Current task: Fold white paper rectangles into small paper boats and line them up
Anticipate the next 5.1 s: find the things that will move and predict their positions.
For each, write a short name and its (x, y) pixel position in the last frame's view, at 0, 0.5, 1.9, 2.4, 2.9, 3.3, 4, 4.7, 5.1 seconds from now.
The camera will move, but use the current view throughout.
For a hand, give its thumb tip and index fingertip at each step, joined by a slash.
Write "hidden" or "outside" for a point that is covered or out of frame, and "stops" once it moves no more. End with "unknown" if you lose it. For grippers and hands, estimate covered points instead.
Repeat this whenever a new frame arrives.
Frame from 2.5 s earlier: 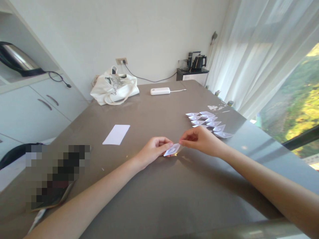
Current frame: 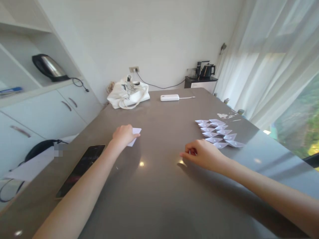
white paper rectangle: (134, 135) (130, 136) (130, 138) (169, 139) (173, 141) (173, 143) (172, 146) (173, 146) (174, 150)
left hand: (139, 135)/(132, 132) (135, 139)/(130, 133) (129, 140)/(130, 135) (167, 138)/(162, 129) (167, 138)/(170, 135) (169, 138)/(170, 139) (173, 140)/(173, 140) (174, 140)/(174, 140) (174, 141)/(174, 144)
right hand: (181, 153)/(190, 159) (171, 150)/(177, 152) (171, 152)/(178, 152) (177, 138)/(178, 138) (180, 137)/(178, 137) (183, 140)/(177, 141) (177, 139)/(176, 143) stops

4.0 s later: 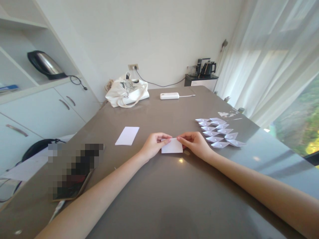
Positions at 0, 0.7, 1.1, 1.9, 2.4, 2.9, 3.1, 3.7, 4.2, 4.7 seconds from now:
white paper rectangle: (172, 146) (172, 146) (174, 150) (178, 145) (179, 146) (175, 143) (175, 143) (174, 142) (175, 141) (168, 144)
left hand: (173, 140)/(173, 139) (173, 140)/(173, 140) (174, 141)/(174, 143) (167, 140)/(166, 143) (173, 141)/(172, 145) (171, 137)/(170, 143) (172, 139)/(171, 145) (172, 138)/(170, 144) (172, 137)/(169, 139) (173, 139)/(174, 140)
right hand: (177, 139)/(176, 143) (177, 139)/(177, 144) (178, 140)/(176, 145) (183, 135)/(185, 140) (180, 137)/(181, 140) (180, 134)/(180, 140) (181, 134)/(181, 141) (180, 135)/(184, 144) (181, 133)/(181, 139) (175, 148)/(172, 148)

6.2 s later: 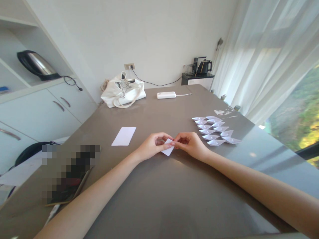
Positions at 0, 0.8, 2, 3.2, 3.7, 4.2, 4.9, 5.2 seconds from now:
white paper rectangle: (168, 147) (170, 145) (168, 144) (168, 138) (170, 149) (161, 139) (167, 146) (171, 142)
left hand: (173, 146)/(174, 142) (174, 144)/(171, 140) (173, 141)/(170, 134) (167, 132)/(167, 135) (173, 140)/(171, 143) (162, 129)/(161, 132) (170, 136)/(167, 140) (166, 132)/(172, 134)
right hand: (172, 145)/(174, 147) (172, 142)/(173, 143) (173, 139)/(173, 142) (170, 142)/(175, 151) (171, 143)/(173, 150) (169, 143)/(169, 148) (166, 149)/(168, 154) (172, 139)/(174, 146)

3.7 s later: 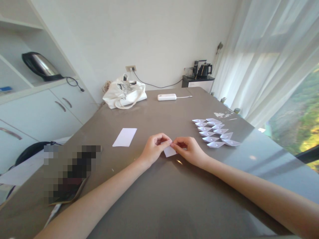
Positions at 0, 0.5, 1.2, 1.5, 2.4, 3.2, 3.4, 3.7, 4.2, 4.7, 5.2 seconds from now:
white paper rectangle: (170, 150) (162, 140) (167, 148) (172, 143) (172, 147) (174, 153) (174, 154) (175, 155) stops
left hand: (173, 141)/(172, 145) (163, 131)/(162, 133) (170, 137)/(168, 142) (167, 133)/(173, 136) (175, 147)/(175, 140) (171, 148)/(171, 146) (172, 151)/(169, 149) (174, 153)/(173, 152) (174, 153)/(176, 152) stops
right hand: (171, 144)/(174, 151) (170, 144)/(169, 150) (167, 151)/(169, 155) (172, 140)/(174, 147) (173, 140)/(175, 141) (177, 150)/(175, 147) (177, 149)/(175, 149) (178, 150)/(174, 150) (181, 151)/(176, 148) stops

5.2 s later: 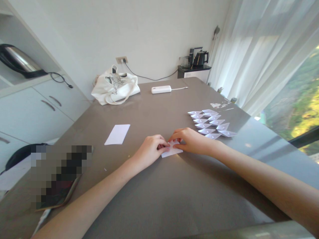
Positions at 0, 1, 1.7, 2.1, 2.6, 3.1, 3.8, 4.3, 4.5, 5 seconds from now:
left hand: (169, 149)/(171, 149) (168, 147)/(170, 150) (165, 153)/(167, 148) (165, 152)/(169, 151) (164, 152)/(168, 151) (164, 152)/(167, 151) (164, 151)/(168, 150) (164, 152)/(166, 150) stops
right hand: (176, 145)/(169, 145) (173, 144)/(172, 146) (171, 145)/(171, 146) (176, 143)/(177, 140) (173, 144)/(173, 143) (173, 145)/(173, 149) (173, 149)/(175, 153) (174, 148)/(175, 154) (173, 149)/(173, 152) (192, 160)/(183, 154)

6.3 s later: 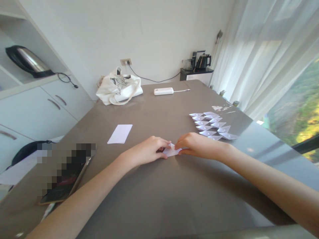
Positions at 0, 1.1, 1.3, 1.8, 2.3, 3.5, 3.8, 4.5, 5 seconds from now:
left hand: (168, 157)/(174, 151) (169, 149)/(170, 148) (168, 148)/(170, 150) (169, 149)/(167, 149) (161, 151)/(158, 148) (171, 152)/(171, 153) (171, 147)/(170, 148) (171, 147)/(172, 149) (172, 152)/(170, 153)
right hand: (180, 153)/(177, 155) (175, 146)/(174, 146) (178, 145)/(176, 146) (171, 150)/(173, 150) (183, 148)/(183, 143) (179, 149)/(178, 154) (178, 145)/(177, 145) (178, 144)/(176, 148) (177, 146)/(177, 148)

